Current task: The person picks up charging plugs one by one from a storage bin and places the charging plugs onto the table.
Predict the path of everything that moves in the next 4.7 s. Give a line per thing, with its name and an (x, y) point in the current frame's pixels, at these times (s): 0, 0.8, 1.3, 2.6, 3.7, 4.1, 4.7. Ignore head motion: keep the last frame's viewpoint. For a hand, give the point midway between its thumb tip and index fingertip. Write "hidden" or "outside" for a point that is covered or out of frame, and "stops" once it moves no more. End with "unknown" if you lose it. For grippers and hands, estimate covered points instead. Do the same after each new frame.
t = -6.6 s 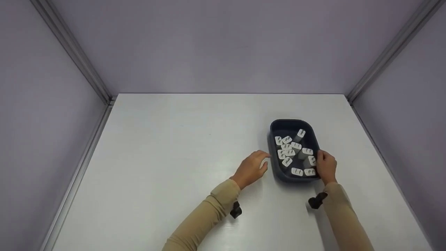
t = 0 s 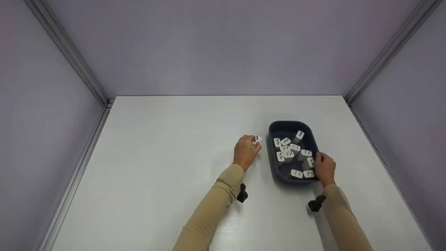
white charging plug: (256, 141) (241, 139) (230, 140) (206, 139) (201, 137) stops
left hand: (256, 140) (241, 138) (232, 138) (205, 136) (199, 138) stops

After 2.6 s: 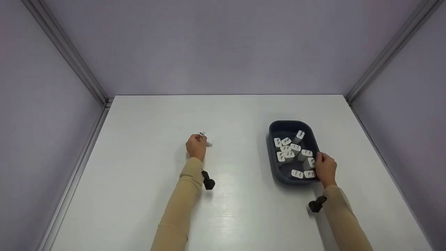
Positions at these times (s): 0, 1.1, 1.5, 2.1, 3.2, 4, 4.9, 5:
left hand: (204, 136) (198, 137) (197, 138) (196, 136) (219, 136) (234, 143) (253, 146) (254, 146)

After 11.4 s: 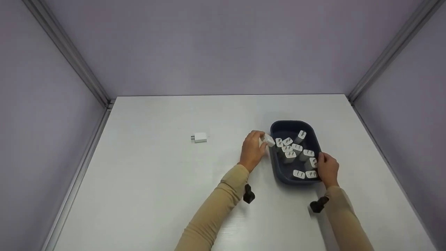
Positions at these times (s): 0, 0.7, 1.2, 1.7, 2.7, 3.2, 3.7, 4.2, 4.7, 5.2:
white charging plug: (268, 140) (254, 141) (242, 145) (232, 145) (219, 148) (212, 146) (206, 145) (202, 146) stops
left hand: (265, 137) (252, 138) (241, 140) (231, 140) (217, 142) (209, 145) (203, 145) (199, 145) stops

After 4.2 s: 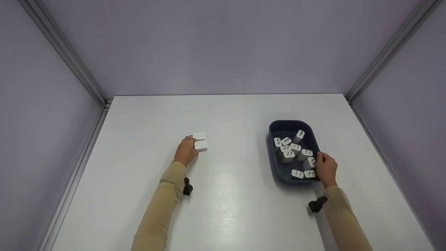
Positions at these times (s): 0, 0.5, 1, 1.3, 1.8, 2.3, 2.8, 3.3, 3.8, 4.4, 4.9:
left hand: (197, 145) (194, 143) (197, 142) (202, 142) (203, 144) (207, 145) (227, 150) (242, 154) (256, 157) (270, 161) (282, 160)

